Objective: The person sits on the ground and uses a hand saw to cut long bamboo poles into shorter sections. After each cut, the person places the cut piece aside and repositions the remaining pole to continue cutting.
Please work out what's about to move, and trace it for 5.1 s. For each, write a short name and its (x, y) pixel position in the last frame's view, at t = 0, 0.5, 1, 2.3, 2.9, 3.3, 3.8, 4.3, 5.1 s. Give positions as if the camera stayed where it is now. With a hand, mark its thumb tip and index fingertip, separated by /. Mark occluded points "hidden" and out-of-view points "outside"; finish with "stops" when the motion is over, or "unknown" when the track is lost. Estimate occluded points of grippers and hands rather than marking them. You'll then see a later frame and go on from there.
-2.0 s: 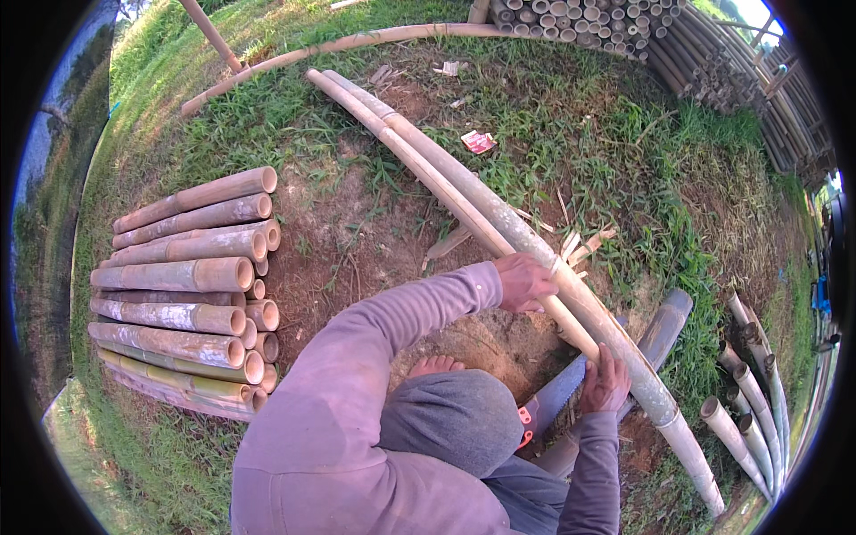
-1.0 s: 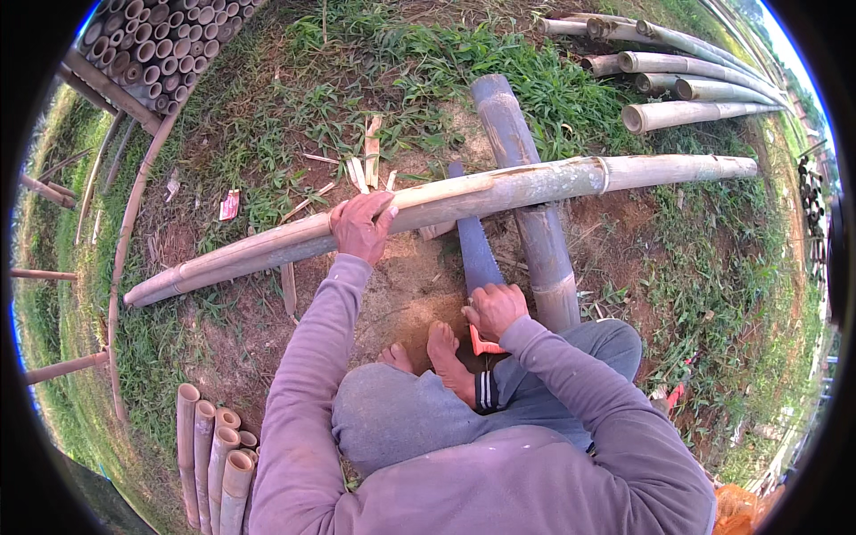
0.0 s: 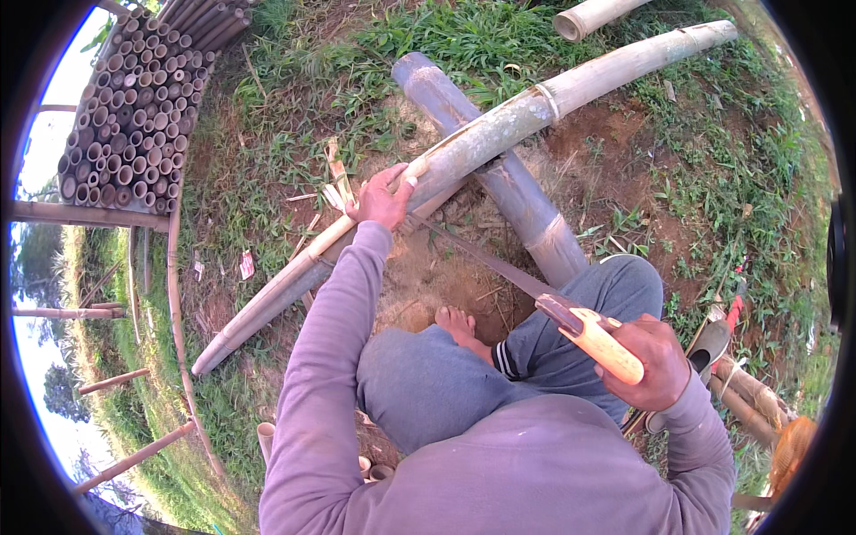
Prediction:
hand saw with orange handle: (535, 289) (487, 197) (465, 207) (455, 188) (447, 195) (455, 193) (441, 192) (433, 174) (508, 249)
thin bamboo measuring stick: (302, 263) (304, 260) (295, 267) (314, 339) (311, 361) stops
long thick bamboo pole: (463, 152) (463, 152) (463, 152) (463, 152) (469, 156) (474, 158) (476, 152) (485, 147) (481, 146)
left hand: (415, 181)/(404, 168) (416, 180)/(405, 165) (420, 178)/(410, 165) (434, 299)/(432, 268) (350, 269)/(320, 234) (360, 283)/(333, 250) (374, 276)/(345, 247) (375, 274)/(347, 245) (374, 281)/(342, 248)
right hand: (602, 371)/(601, 355) (519, 282)/(530, 254) (495, 279)/(508, 237) (494, 248)/(496, 212) (487, 257)/(493, 218) (494, 256)/(502, 216) (488, 247)/(499, 210) (484, 221)/(492, 188) (556, 325)/(567, 285)

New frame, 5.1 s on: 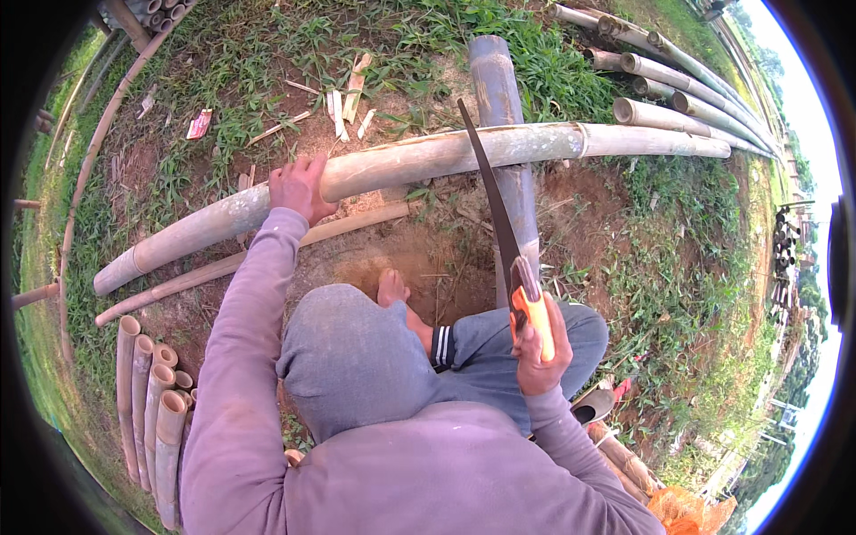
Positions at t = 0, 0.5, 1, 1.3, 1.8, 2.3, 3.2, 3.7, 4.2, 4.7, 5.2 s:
hand saw with orange handle: (507, 243) (500, 212) (498, 186) (507, 213) (493, 149) (493, 141) (515, 253) (515, 257) (515, 257) (501, 213) (483, 148)
left hand: (333, 208)/(320, 158) (333, 206)/(322, 156) (332, 201)/(323, 152) (334, 206)/(326, 156) (334, 203)/(325, 158) (336, 205)/(330, 156) (332, 207)/(323, 163) (329, 210)/(322, 158) (330, 205)/(323, 157) (327, 207)/(321, 156) (354, 197)/(350, 142)
right hand: (526, 328)/(544, 298) (522, 283)/(535, 257) (520, 248)/(530, 223) (535, 280)/(544, 255) (514, 179)/(522, 182) (506, 177)/(514, 179) (533, 334)/(539, 327) (534, 345)/(540, 336) (531, 349)/(536, 339) (517, 292)/(523, 288) (499, 198)/(513, 187)

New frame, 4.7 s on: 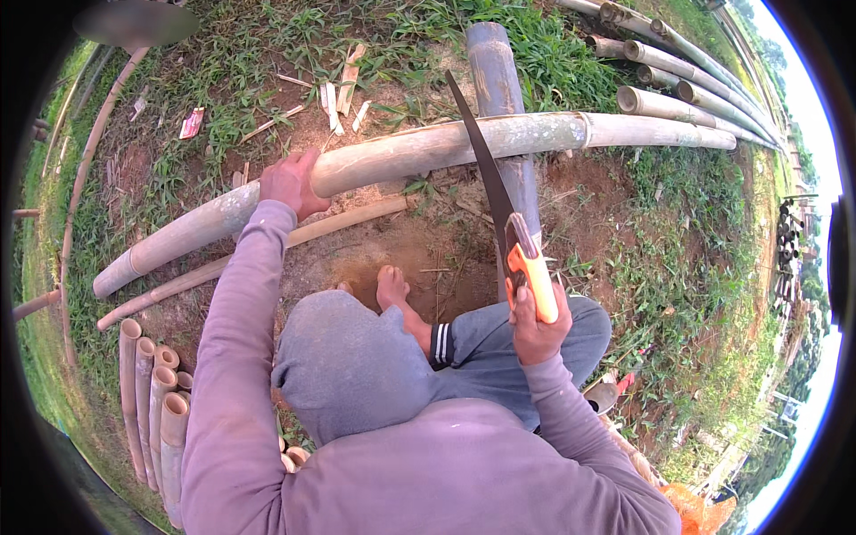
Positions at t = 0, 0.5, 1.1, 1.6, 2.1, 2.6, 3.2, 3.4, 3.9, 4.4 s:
hand saw with orange handle: (502, 207) (481, 139) (517, 225) (529, 248) (519, 254) (484, 137) (490, 159) (511, 260) stops
left hand: (323, 203)/(315, 151) (349, 192)/(344, 136) (355, 193)/(349, 144) (355, 192)/(349, 146) (354, 190)/(345, 149) (352, 189)/(347, 148) (350, 190)/(349, 143) (350, 192)/(347, 149) stops
right hand: (519, 289)/(525, 285) (499, 192)/(514, 180) (549, 291)/(559, 264) (562, 319)/(568, 289) (545, 334)/(557, 304) (500, 185)/(519, 162) (509, 227)/(526, 202) (531, 342)/(546, 310) stops

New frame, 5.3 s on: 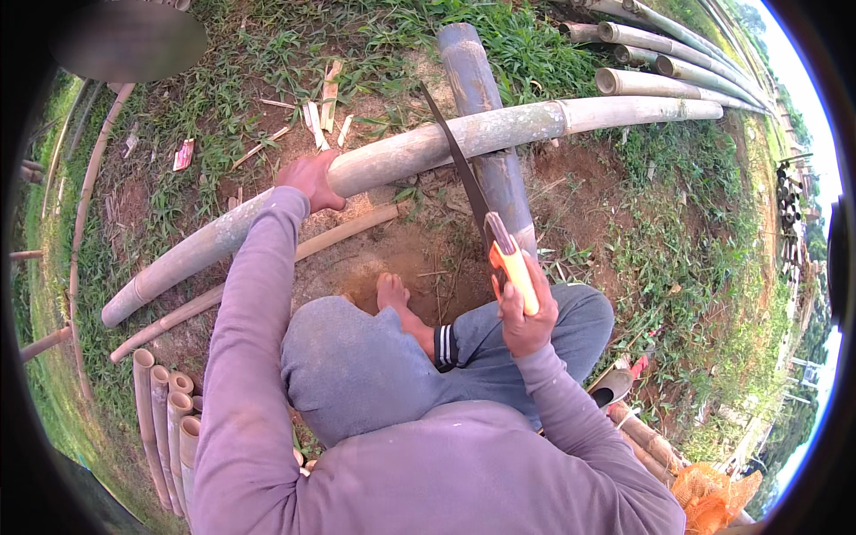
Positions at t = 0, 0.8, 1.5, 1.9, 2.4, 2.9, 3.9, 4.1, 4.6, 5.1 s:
hand saw with orange handle: (481, 211) (464, 160) (502, 226) (464, 150) (460, 149) (483, 219) (497, 239) (476, 161) (468, 142) (464, 144)
left hand: (338, 206)/(330, 166) (330, 203)/(319, 159) (326, 215)/(315, 167) (324, 206)/(314, 161) (325, 208)/(315, 162) (333, 209)/(327, 162) (341, 197)/(334, 157) (352, 197)/(349, 151) (349, 194)/(343, 149) (347, 195)/(341, 148)
right hand: (506, 282)/(521, 252) (484, 198)/(499, 190) (537, 299)/(551, 277) (486, 190)/(500, 184) (480, 201)/(492, 196) (494, 300)/(508, 288) (520, 313)/(537, 282) (495, 223)/(519, 197) (487, 201)/(505, 176) (477, 192)/(497, 167)

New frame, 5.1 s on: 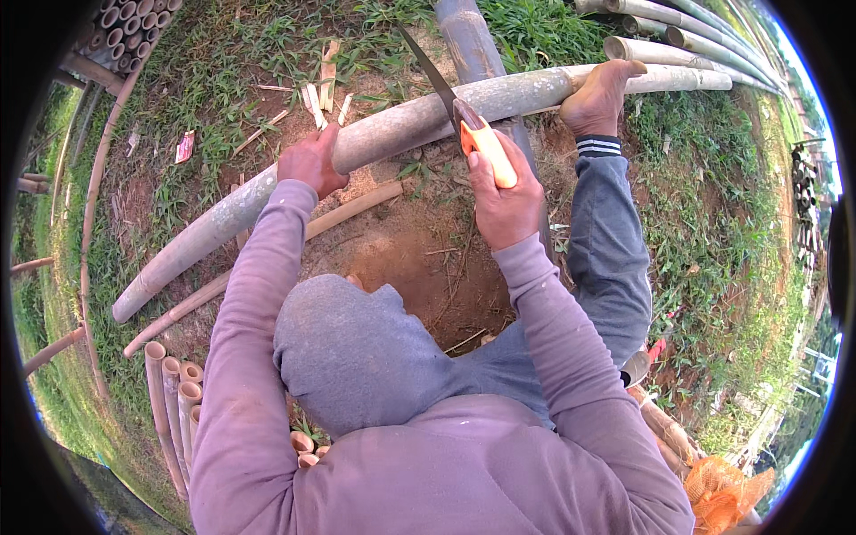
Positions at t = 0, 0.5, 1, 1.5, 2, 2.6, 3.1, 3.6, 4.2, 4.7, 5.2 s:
hand saw with orange handle: (453, 110) (466, 120) (462, 145) (483, 192) (485, 203) (474, 171) (474, 147) (451, 113) (485, 215) (494, 224) (492, 223)
right hand: (472, 158)/(491, 131) (486, 175)/(503, 151) (489, 204)/(504, 176) (510, 277)/(529, 246) (508, 276)/(528, 241) (497, 236)/(516, 207) (488, 205)/(511, 179) (462, 149)/(478, 133) (498, 263)/(514, 231) (511, 289)/(532, 254) (515, 304)/(537, 267)

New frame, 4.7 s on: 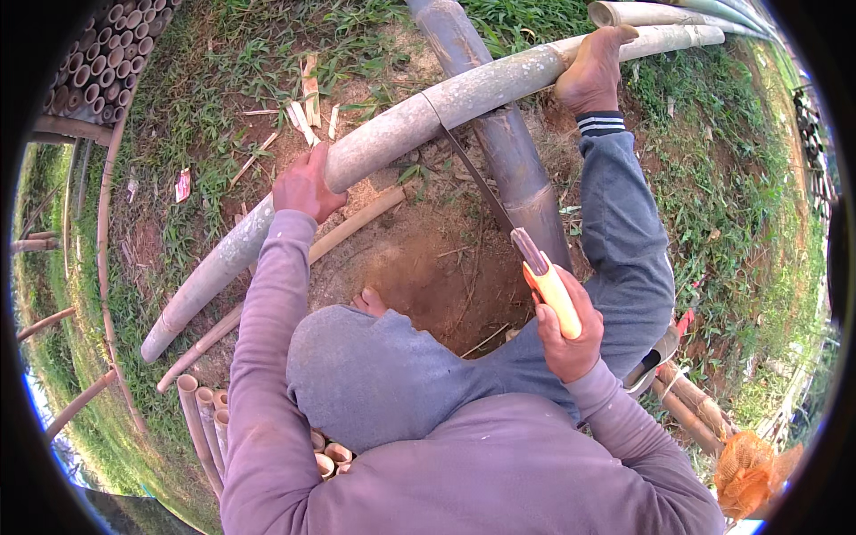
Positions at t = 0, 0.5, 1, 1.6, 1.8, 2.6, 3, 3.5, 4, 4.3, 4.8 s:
hand saw with orange handle: (506, 221) (504, 220) (513, 233) (482, 173) (463, 127) (469, 137) (489, 305) stops
long thick bamboo pole: (436, 110) (436, 109) (437, 108) (448, 94) (442, 91) (451, 96) (558, 68) stops
short thick bamboo section: hidden hidden hidden hidden hidden hidden (283, 283) (259, 326) (226, 421) (253, 481) (252, 507)
left hand: (341, 196)/(324, 149) (341, 196)/(326, 147) (340, 195)/(324, 151) (338, 190)/(320, 142) (332, 192)/(314, 141) (336, 195)/(317, 143) (368, 280)/(360, 222) (235, 327)/(250, 303) (209, 444)/(210, 425) (244, 511)/(262, 515) (234, 485)/(233, 495)
right hand: (528, 292)/(547, 253) (534, 306)/(554, 265) (540, 313)/(558, 272) (507, 238)/(525, 202) (477, 176)/(490, 149) (479, 190)/(494, 163) (474, 201)/(481, 175) (505, 206)/(495, 192) (296, 175)/(311, 174) (314, 192)/(323, 185) (489, 203)/(500, 201)

